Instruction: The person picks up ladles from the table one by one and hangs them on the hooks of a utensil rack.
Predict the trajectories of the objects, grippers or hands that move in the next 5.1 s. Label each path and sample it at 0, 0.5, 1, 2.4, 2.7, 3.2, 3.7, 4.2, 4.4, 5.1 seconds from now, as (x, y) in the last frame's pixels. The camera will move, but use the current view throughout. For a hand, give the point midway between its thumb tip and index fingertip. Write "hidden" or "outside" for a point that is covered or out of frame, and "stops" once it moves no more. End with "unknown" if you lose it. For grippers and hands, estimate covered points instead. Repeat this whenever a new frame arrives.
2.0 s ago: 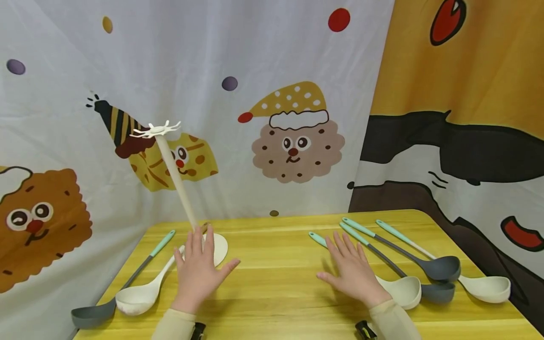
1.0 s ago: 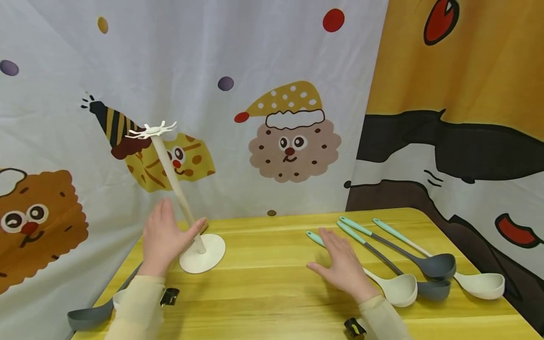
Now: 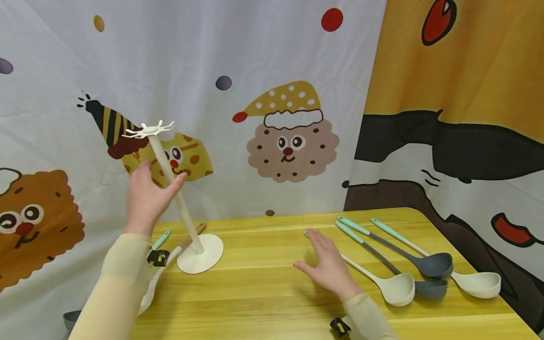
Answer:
white utensil rack: (177, 195) (177, 195) (177, 195) (211, 195) (229, 197) (252, 198) (270, 200) (282, 200) (283, 200) (287, 202)
left hand: (167, 167) (167, 158) (166, 157) (202, 157) (222, 156) (249, 157) (270, 159) (283, 161) (287, 162) (291, 166)

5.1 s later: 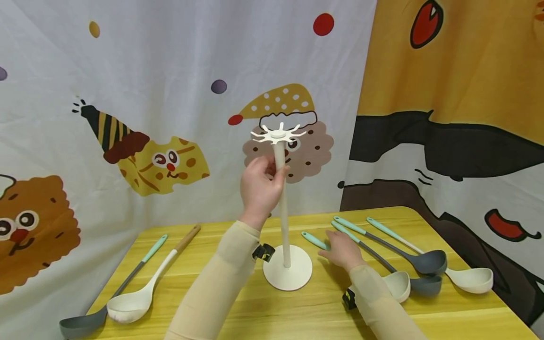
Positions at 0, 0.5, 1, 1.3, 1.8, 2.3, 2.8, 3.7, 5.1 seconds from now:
white ladle with mint handle: (369, 274) (369, 274) (369, 274) (369, 274) (359, 270) (354, 266) (348, 256) (330, 229) (321, 197)
right hand: (325, 244) (324, 247) (327, 252) (329, 252) (332, 251) (327, 245) (322, 237) (323, 216) (321, 181)

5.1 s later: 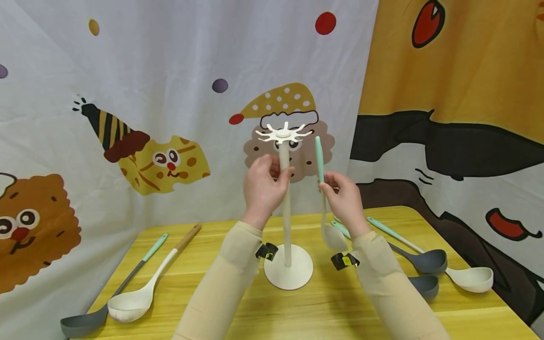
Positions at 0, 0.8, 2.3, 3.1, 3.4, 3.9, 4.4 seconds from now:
white ladle with mint handle: (323, 196) (318, 183) (307, 184) (303, 187) (298, 186) stops
right hand: (322, 181) (315, 167) (304, 170) (301, 172) (301, 173) (304, 180) (307, 193)

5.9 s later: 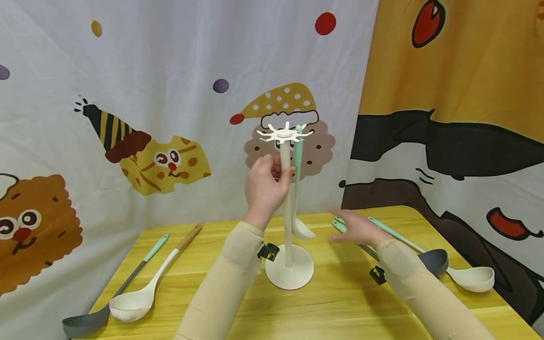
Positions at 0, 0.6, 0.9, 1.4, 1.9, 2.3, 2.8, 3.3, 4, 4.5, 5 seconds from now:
right hand: (331, 225) (340, 232) (345, 234) (350, 236) (353, 238) (356, 239) (360, 243) stops

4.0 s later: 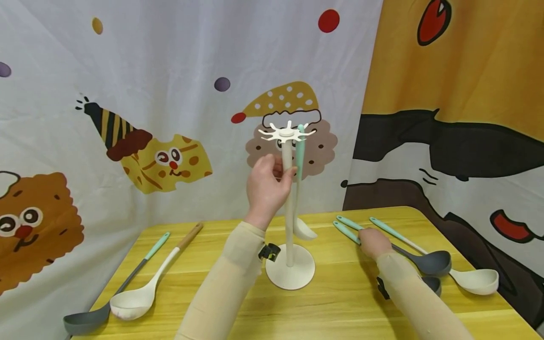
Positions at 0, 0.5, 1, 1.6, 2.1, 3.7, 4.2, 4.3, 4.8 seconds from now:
gray ladle with mint handle: (380, 259) (380, 260) (380, 260) (377, 254) (367, 241) (349, 221) (345, 207) (344, 204) (339, 192)
right hand: (363, 246) (363, 244) (362, 245) (356, 238) (352, 226) (344, 203) (343, 192) (342, 190) (338, 179)

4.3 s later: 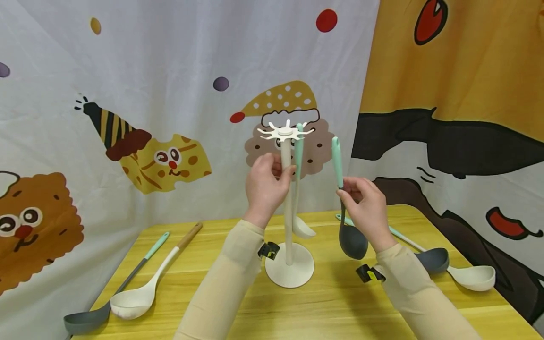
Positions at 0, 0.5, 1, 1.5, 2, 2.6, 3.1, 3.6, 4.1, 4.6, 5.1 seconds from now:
gray ladle with mint handle: (343, 202) (338, 190) (333, 189) (327, 191) (323, 193) (317, 195) (312, 196) (310, 197) (307, 194) stops
right hand: (341, 188) (337, 178) (331, 177) (325, 179) (320, 180) (314, 182) (310, 183) (309, 184) (311, 190) (316, 202) (323, 210)

